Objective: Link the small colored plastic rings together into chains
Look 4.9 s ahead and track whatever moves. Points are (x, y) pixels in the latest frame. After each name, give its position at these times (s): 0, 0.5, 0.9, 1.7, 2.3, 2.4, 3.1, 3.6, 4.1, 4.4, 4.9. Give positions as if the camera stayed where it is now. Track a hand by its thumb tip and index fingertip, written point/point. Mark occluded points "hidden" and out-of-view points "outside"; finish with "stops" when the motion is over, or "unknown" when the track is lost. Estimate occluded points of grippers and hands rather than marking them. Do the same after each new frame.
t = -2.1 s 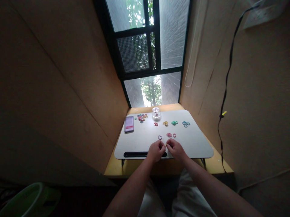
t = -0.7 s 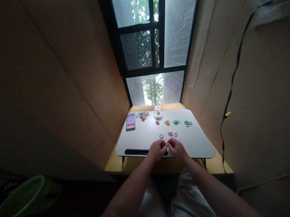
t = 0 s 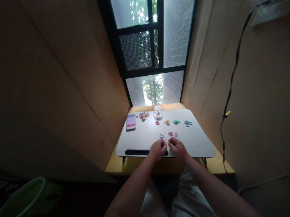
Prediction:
small yellow ring: (167, 143) (168, 143) (167, 144) (167, 143) (166, 143) (166, 143) (166, 144) (167, 143) (164, 139) (164, 139) (165, 134)
left hand: (165, 146)/(165, 147) (166, 145)/(165, 147) (166, 145)/(165, 146) (166, 144)/(167, 143) (166, 144)/(166, 144) (165, 144)/(166, 144) (165, 144)/(165, 145) (165, 144)/(165, 144) (163, 140)/(162, 141) (164, 140)/(163, 141) (165, 135)/(163, 137)
right hand: (169, 144)/(169, 145) (168, 145)/(169, 146) (168, 144)/(168, 146) (167, 145)/(167, 147) (167, 144)/(168, 147) (167, 144)/(169, 147) (167, 144)/(168, 147) (168, 144)/(169, 146) (174, 136)/(174, 137) (182, 134)/(182, 133) (182, 134)/(181, 133)

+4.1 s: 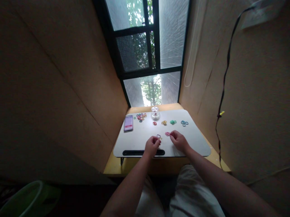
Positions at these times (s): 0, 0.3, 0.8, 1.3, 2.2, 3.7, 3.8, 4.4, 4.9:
small yellow ring: (161, 139) (161, 139) (163, 134) (163, 121) stops
small dark blue ring: (140, 121) (140, 121) (140, 121) (140, 121) hidden (141, 122) (141, 122) (142, 117) (160, 135)
left hand: (160, 140)/(159, 141) (161, 140)/(160, 141) (162, 135)/(160, 137) (161, 121)/(161, 122) (150, 118)/(152, 117) (142, 123)/(142, 123) (142, 123)/(142, 123) (142, 118)/(141, 118) (160, 138)/(160, 138)
right hand: (171, 136)/(170, 136) (179, 133)/(179, 133) stops

